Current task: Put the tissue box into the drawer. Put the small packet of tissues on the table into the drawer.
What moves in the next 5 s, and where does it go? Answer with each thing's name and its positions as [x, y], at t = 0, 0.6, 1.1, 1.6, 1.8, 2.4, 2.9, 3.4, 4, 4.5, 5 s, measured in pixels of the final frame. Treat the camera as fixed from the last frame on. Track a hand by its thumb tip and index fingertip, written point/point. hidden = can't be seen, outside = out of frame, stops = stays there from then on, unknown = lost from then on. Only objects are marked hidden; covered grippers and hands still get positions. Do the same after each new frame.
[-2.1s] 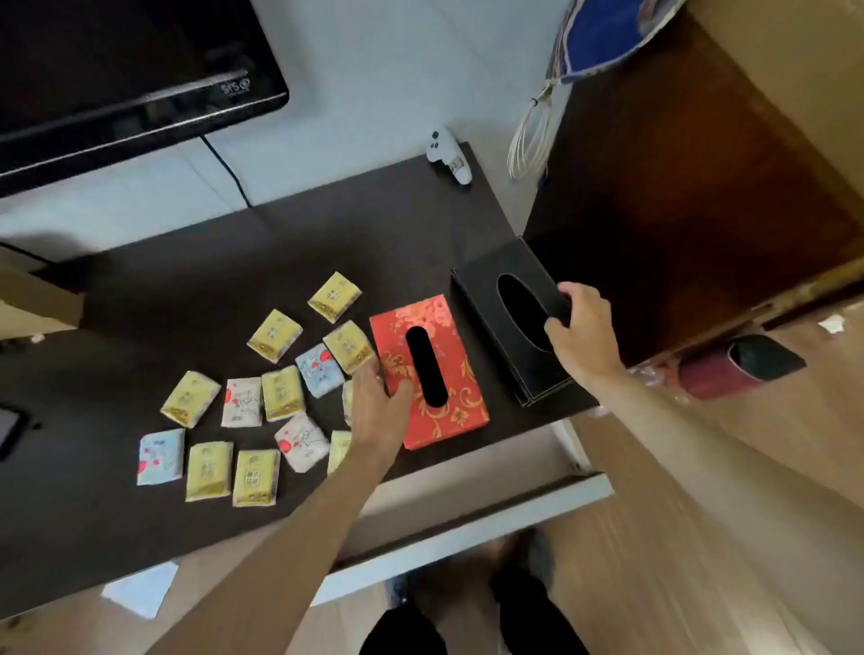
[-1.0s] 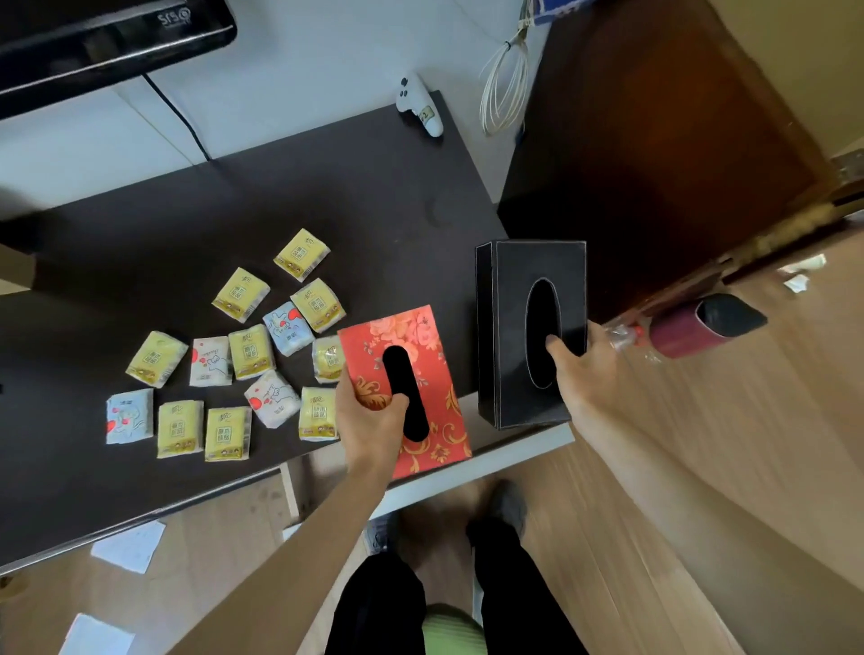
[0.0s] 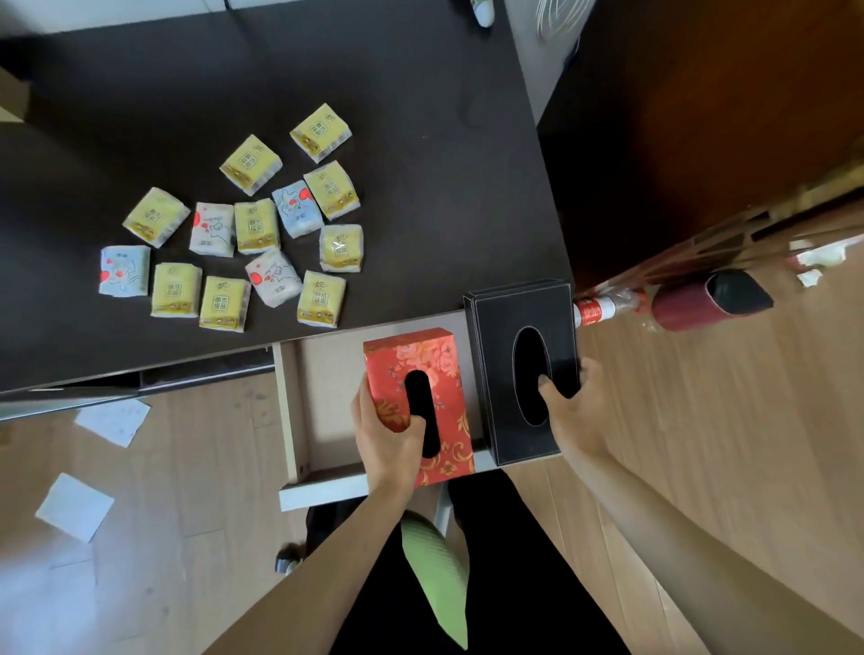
red floral tissue box: [420, 406] [412, 414] [416, 416] [419, 419] [421, 423] [422, 422] [445, 415] [446, 432] [445, 442] stops
black leather tissue box: [527, 371] [498, 384] [487, 385] [491, 393] [492, 392] [490, 398] [511, 394] [514, 409] [499, 421] stops
white drawer: [425, 402] [425, 402] [425, 402] [425, 402] [425, 402] [410, 386] [418, 389] [420, 403] [417, 419] stops
left hand: [416, 418]/[374, 373] [407, 420]/[381, 389] [408, 399]/[373, 370] [417, 383]/[411, 350] [420, 380]/[413, 352] [424, 375]/[412, 356] [445, 363]/[433, 344] [445, 382]/[431, 373] [436, 398]/[434, 375] [266, 330]/[275, 317] [234, 317]/[235, 292]
right hand: [541, 375]/[562, 362] [511, 383]/[530, 373] [500, 376]/[519, 350] [487, 362]/[485, 312] [495, 367]/[493, 316] [500, 393]/[524, 334] [523, 393]/[538, 343] [479, 338]/[487, 311] [470, 348]/[462, 346] [345, 280]/[341, 287] [313, 307]/[323, 265]

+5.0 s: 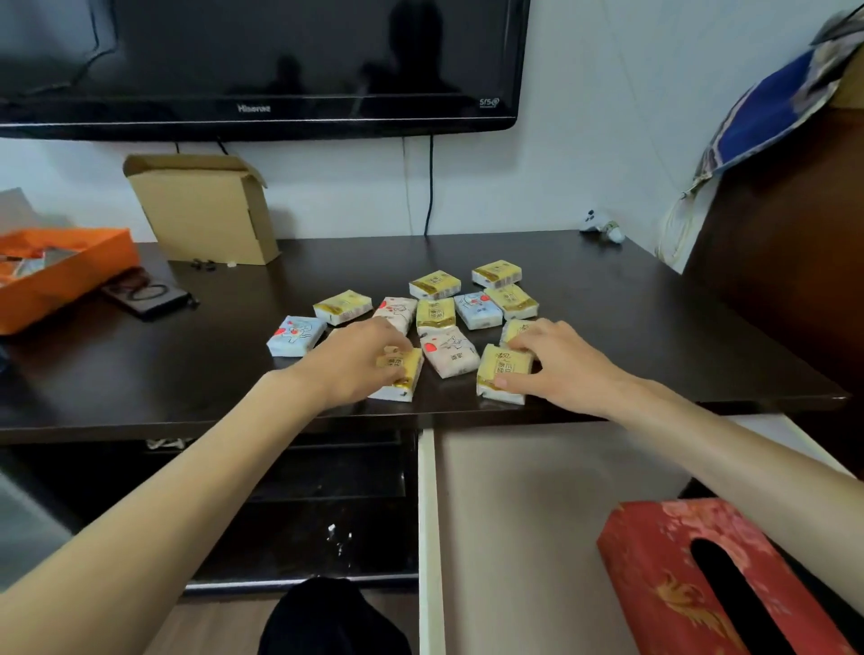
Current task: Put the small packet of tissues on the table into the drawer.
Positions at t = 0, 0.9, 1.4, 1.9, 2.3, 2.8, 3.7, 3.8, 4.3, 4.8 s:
yellow tissue packet: [398, 373] [423, 393] [460, 452] [505, 549] [508, 552] [513, 546] [505, 534] stops
yellow tissue packet: [504, 373] [509, 377] [533, 406] [562, 541] [560, 550] [557, 545] [557, 535] stops
white cartoon tissue packet: [394, 313] [394, 313] [394, 313] [394, 313] [394, 313] [394, 313] [394, 313] [399, 314] [397, 311] [478, 407]
blue cartoon tissue packet: [477, 309] [477, 309] [477, 309] [477, 309] [477, 309] [477, 309] [477, 309] [474, 309] [472, 302] [549, 403]
left hand: [405, 368]/[411, 348] [441, 424]/[431, 358] [483, 496]/[476, 414] [519, 598]/[509, 501] [509, 594]/[495, 542] [519, 595]/[505, 538] [414, 314]/[421, 295] [405, 329]/[412, 299] [410, 329]/[410, 288] [508, 431]/[498, 354]
right hand: [495, 376]/[506, 342] [496, 398]/[486, 370] [529, 436]/[513, 387] [561, 590]/[535, 485] [571, 590]/[566, 544] [564, 581]/[566, 545] [490, 293]/[481, 293] [477, 311]/[468, 292] [473, 319]/[465, 288] [542, 437]/[540, 384]

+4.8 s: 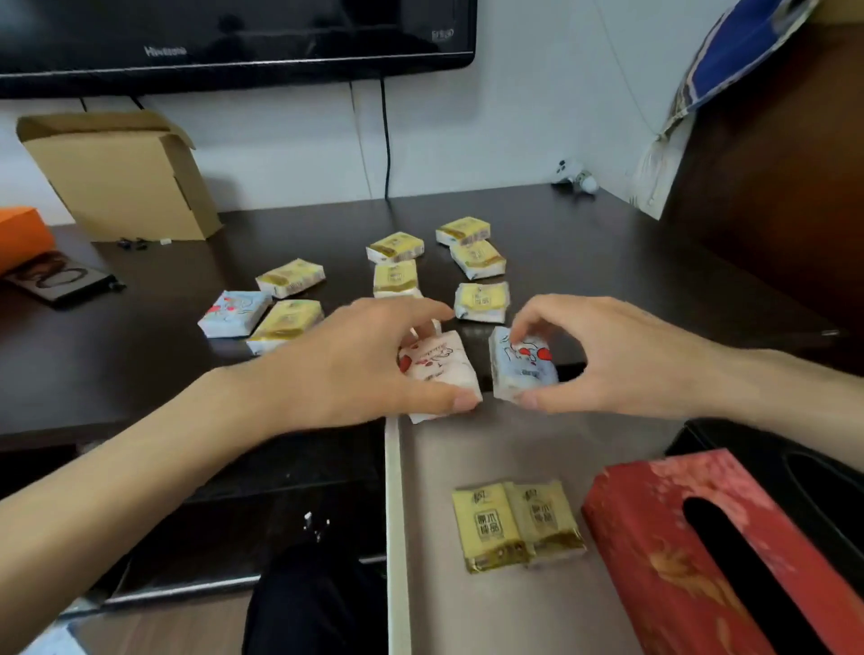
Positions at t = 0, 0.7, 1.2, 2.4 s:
white cartoon tissue packet: [439, 374] outside outside [526, 634]
blue cartoon tissue packet: [522, 363] [603, 620] [588, 620] [588, 622]
left hand: [473, 400]/[461, 311] outside/[533, 599] outside/[527, 592] [418, 306]/[410, 313]
right hand: [515, 402]/[510, 342] outside/[599, 597] outside/[581, 586] [503, 281]/[494, 278]

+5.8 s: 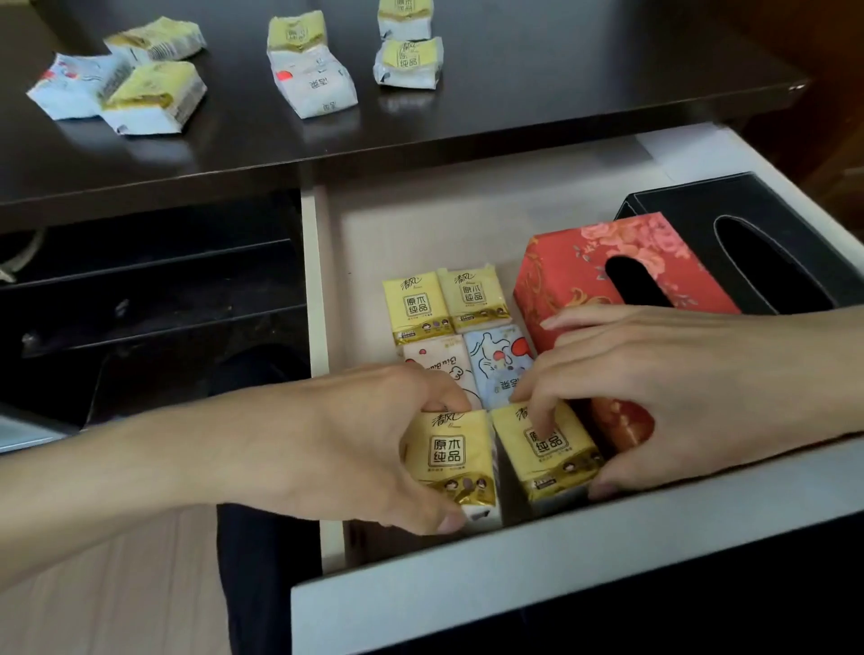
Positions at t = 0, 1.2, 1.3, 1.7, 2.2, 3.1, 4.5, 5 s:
yellow tissue packet: [417, 307] [417, 307] [417, 307] [417, 307] [425, 310] [442, 312] [445, 328] [445, 328]
yellow tissue packet: [474, 296] [474, 296] [474, 296] [474, 296] [476, 298] [492, 300] [496, 313] [496, 313]
yellow tissue packet: [452, 463] [478, 474] [478, 474] [471, 461] stops
yellow tissue packet: [297, 32] [297, 32] [297, 32] [297, 32] [297, 32] [297, 32] [308, 40] [317, 26]
left hand: [472, 541]/[489, 430] [497, 461]/[482, 412] [498, 458]/[482, 413] [425, 328]/[417, 293] [424, 367]/[419, 317] [434, 393]/[435, 313] [310, 38]/[307, 29] [322, 36]/[309, 5]
right hand: [538, 464]/[520, 430] [542, 421]/[505, 422] [540, 419]/[508, 421] [499, 275]/[485, 268] [483, 321]/[466, 275] [483, 276]/[480, 283] [396, 3]/outside [399, 23]/outside

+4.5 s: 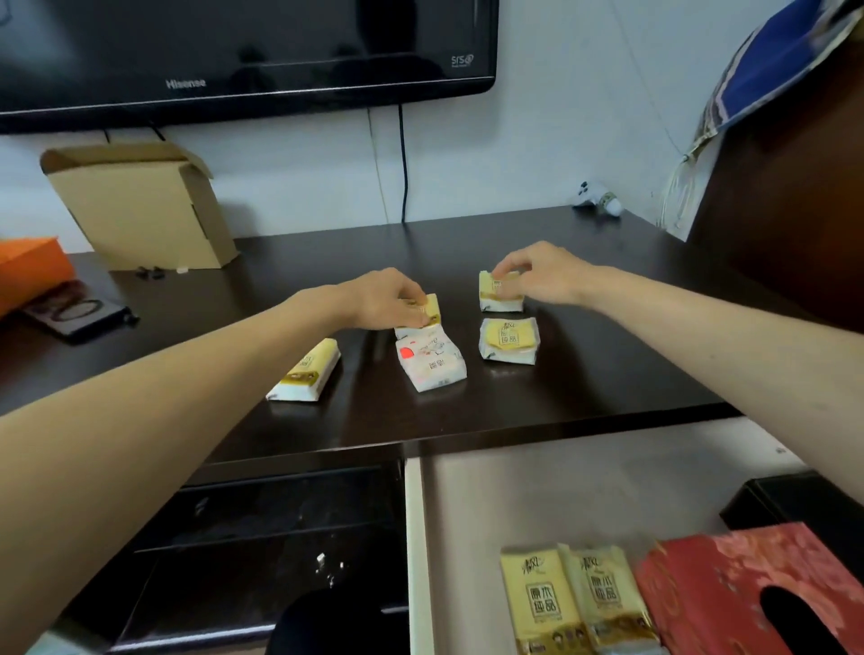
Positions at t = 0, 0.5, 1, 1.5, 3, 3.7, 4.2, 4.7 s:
yellow tissue packet: [423, 313] [430, 302] [533, 401] [556, 585] [542, 582] stops
yellow tissue packet: [501, 290] [506, 284] [605, 380] [622, 558] [610, 578] stops
blue cartoon tissue packet: [248, 354] [248, 354] [248, 354] [248, 354] hidden [257, 359] [423, 489] hidden
yellow tissue packet: [306, 371] [306, 371] [306, 371] [306, 371] [306, 371] [306, 356] [519, 480] hidden
left hand: [427, 317]/[422, 303] [436, 315]/[426, 286] [565, 453]/[528, 382] [575, 645]/[557, 572] [348, 348]/[355, 341] [255, 385]/[258, 333] [437, 571]/[428, 451] unknown
right hand: [496, 290]/[492, 280] [498, 303]/[507, 276] [600, 421]/[598, 358] [635, 608]/[616, 519] [444, 324]/[437, 330] [296, 393]/[295, 325] [517, 566]/[487, 438] unknown

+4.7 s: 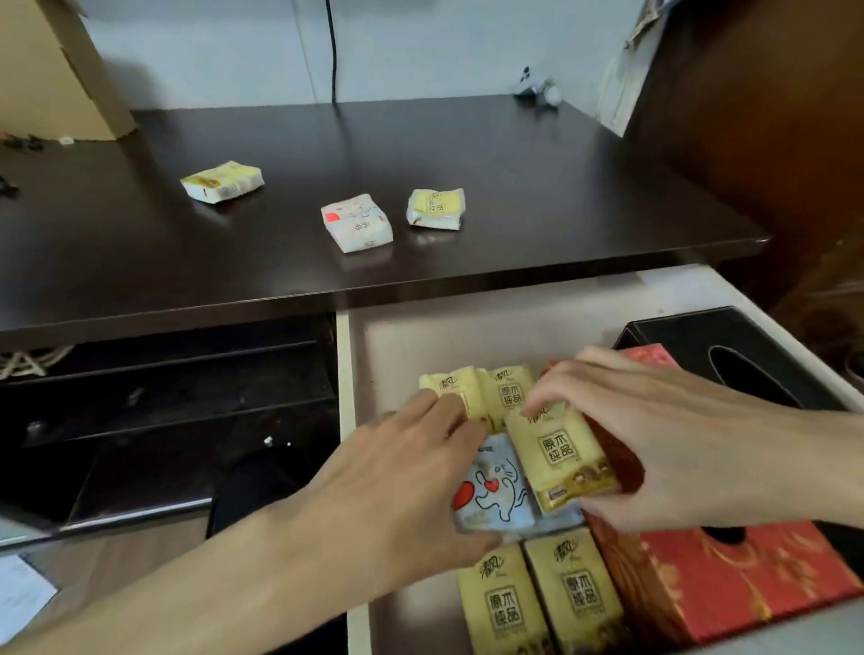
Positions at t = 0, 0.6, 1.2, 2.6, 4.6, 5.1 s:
yellow tissue packet: [223, 181] [223, 181] [223, 181] [258, 211] [521, 612] [514, 617]

